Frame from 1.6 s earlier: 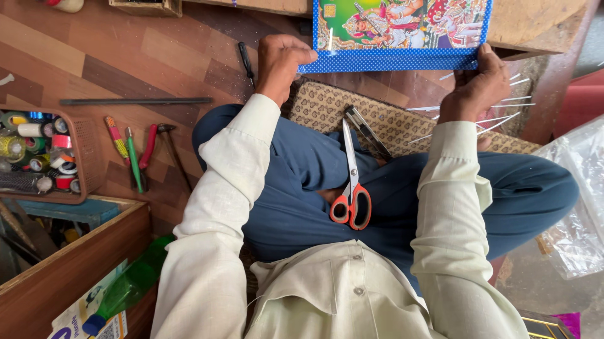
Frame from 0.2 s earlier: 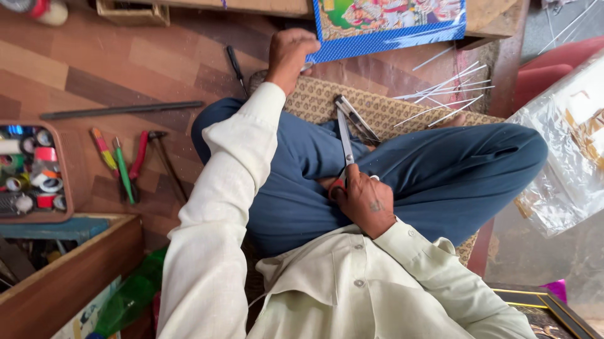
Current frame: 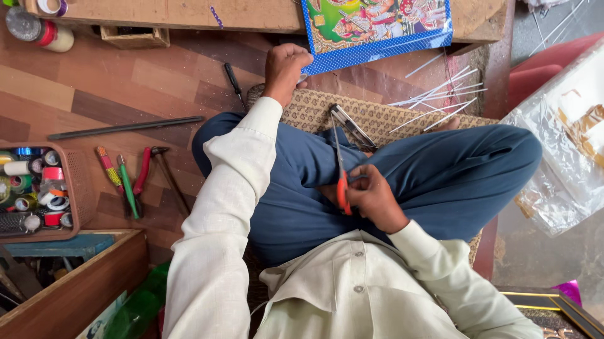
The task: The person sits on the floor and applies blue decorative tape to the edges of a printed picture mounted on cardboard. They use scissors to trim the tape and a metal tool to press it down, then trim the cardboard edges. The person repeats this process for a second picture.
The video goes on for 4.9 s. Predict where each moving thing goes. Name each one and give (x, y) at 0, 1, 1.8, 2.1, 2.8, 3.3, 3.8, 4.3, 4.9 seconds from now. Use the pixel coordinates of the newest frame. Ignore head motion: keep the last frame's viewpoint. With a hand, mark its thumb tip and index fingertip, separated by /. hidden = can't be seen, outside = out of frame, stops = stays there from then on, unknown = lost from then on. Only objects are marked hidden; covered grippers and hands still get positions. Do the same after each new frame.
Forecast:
deity picture on cardboard with blue taped edges: (377, 21) (377, 21) (377, 21) (377, 10) (385, 5) (409, 15) (361, 72) (365, 75) (370, 76)
orange-handled scissors: (341, 172) (323, 110) (339, 168) (346, 167) stops
roll of blue polka-dot tape: (302, 76) (304, 75) (258, 26) (239, 6) stops
right hand: (338, 192)/(346, 181) (311, 123)/(308, 120) (341, 193)/(342, 175) (321, 66)/(328, 55) (416, 40)/(408, 33) (457, 69)/(463, 48) (378, 72)/(374, 54) (451, 79)/(453, 87) (459, 71)/(461, 82)

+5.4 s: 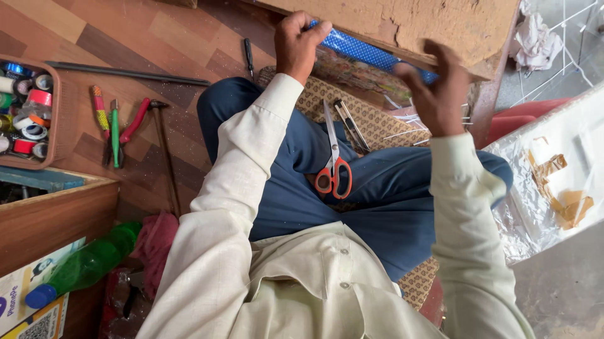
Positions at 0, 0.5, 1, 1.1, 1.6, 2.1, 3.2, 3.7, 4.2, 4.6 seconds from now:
deity picture on cardboard with blue taped edges: (363, 64) (369, 62) (380, 65) (389, 61) (391, 65) (393, 70) (386, 73) (429, 42) (407, 31) (399, 12)
left hand: (327, 21)/(317, 36) (329, 17)/(323, 33) (347, 40)/(356, 29) (372, 63)/(380, 53) (366, 55)/(384, 46) (365, 56)/(392, 39) (329, 42)/(317, 20) outside outside (329, 39)/(330, 42)
right hand: (403, 69)/(430, 48) (388, 46)/(401, 58) (389, 45)/(400, 55) (388, 44)/(399, 56) (402, 69)/(407, 52) (442, 94)/(487, 68) (430, 84)/(453, 73) (509, 53)/(530, 36) (449, 69)/(439, 61) (440, 61)/(430, 63)

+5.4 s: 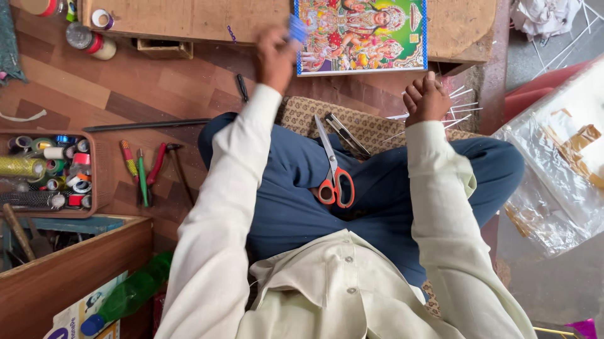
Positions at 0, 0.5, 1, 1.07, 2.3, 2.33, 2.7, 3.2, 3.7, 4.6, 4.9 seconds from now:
roll of blue polka-dot tape: (296, 30) (354, 107) (353, 106) (354, 104) (280, 73) (280, 73) (281, 72) (289, 73) (289, 71) (288, 88) (287, 87)
left hand: (299, 43)/(293, 32) (350, 118)/(350, 108) (359, 117)/(349, 110) (360, 116)/(348, 111) (301, 71)/(293, 66) (301, 70)/(293, 65) (301, 67)/(295, 64) (304, 72)/(295, 66) (303, 68)/(295, 66) (300, 67)/(296, 67) (297, 67)/(296, 68)
right hand: (429, 64)/(421, 64) (368, 109)/(365, 105) (360, 103)/(362, 104) (361, 99)/(364, 100) (428, 57)/(426, 65) (428, 57)/(426, 65) (428, 56)/(426, 64) (428, 57)/(432, 70) (429, 59)/(434, 71) (428, 57)/(429, 54) (431, 56)/(430, 52)

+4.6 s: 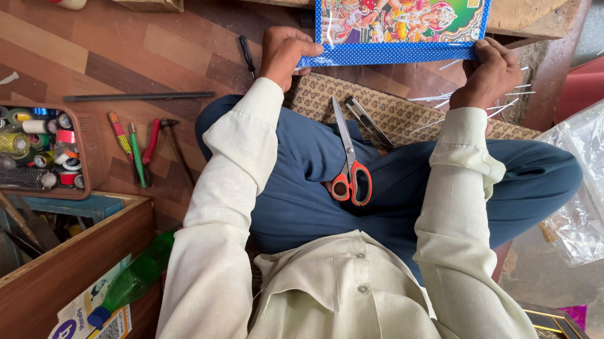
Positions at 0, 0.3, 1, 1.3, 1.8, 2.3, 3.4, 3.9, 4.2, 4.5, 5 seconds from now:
deity picture on cardboard with blue taped edges: (400, 24) (397, 22) (390, 24) (395, 30) (390, 33) (390, 33) (390, 33) (390, 33) (390, 33) (390, 33) (433, 9)
orange-handled scissors: (350, 160) (350, 160) (350, 160) (350, 160) (350, 160) (350, 163) (333, 109) (335, 123) (348, 170) (350, 176) (350, 176)
roll of blue polka-dot tape: (301, 68) (299, 68) (302, 69) (301, 73) (309, 74) (309, 72) (309, 73) (303, 38) (284, 19) outside outside
left hand: (318, 48)/(313, 46) (315, 49)/(313, 48) (311, 51)/(313, 51) (314, 52)/(314, 52) (324, 52)/(324, 49) (325, 49)/(323, 50) (314, 54)/(319, 53) (295, 22)/(297, 21) unknown
right hand: (485, 42)/(485, 37) (489, 40)/(488, 35) (390, 75)/(434, 33) (499, 27)/(510, 10) (392, 108)/(395, 96) (333, 200)/(346, 181) (318, 132)/(318, 125) (319, 153)/(329, 133) (346, 195)/(347, 178) (406, 73)/(401, 68) (441, 45)/(446, 31)

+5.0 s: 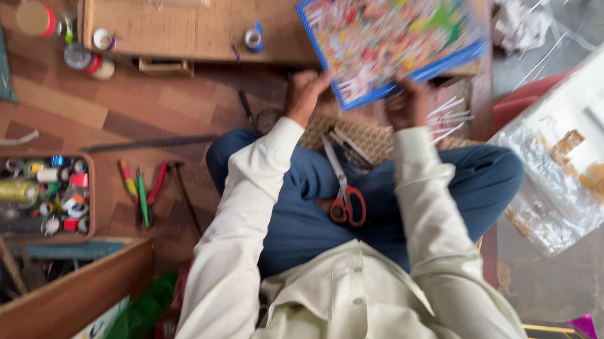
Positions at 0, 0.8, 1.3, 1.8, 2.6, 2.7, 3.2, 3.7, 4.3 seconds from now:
deity picture on cardboard with blue taped edges: (392, 40) (360, 95) (381, 99) (381, 98) (369, 96) (368, 92) (359, 90) (374, 91) (370, 97)
left hand: (332, 68)/(323, 79) (339, 83)/(349, 49) (371, 80)/(360, 77) (376, 77)/(357, 74) (319, 43)/(312, 50) (314, 56)/(306, 64) (307, 65)/(305, 71) (307, 66)/(306, 70) (305, 67)/(305, 65)
right hand: (401, 65)/(403, 57) (368, 90)/(366, 76) (425, 100)/(426, 93) (437, 83)/(438, 88) (374, 110)/(378, 86) (373, 107)/(379, 82) (371, 103)/(375, 80) (333, 93)/(326, 75) (337, 88)/(335, 79)

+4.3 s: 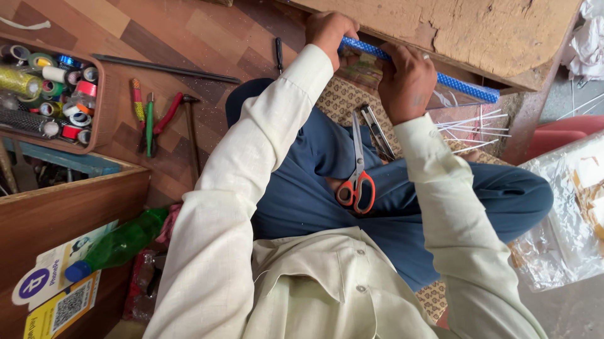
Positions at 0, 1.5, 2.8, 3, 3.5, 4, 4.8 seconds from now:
deity picture on cardboard with blue taped edges: (415, 80) (401, 82) (421, 88) (415, 81) (469, 80) (440, 115) (462, 100)
left hand: (353, 27)/(353, 24) (464, 99)/(472, 93) (384, 58)/(382, 43) (363, 45)/(356, 31) outside outside (422, 58)/(410, 52)
right hand: (382, 60)/(383, 49) (505, 94)/(490, 99) (516, 91)/(490, 93) (512, 87)/(487, 90) outside (570, 101)/(549, 94) (577, 109)/(555, 100)

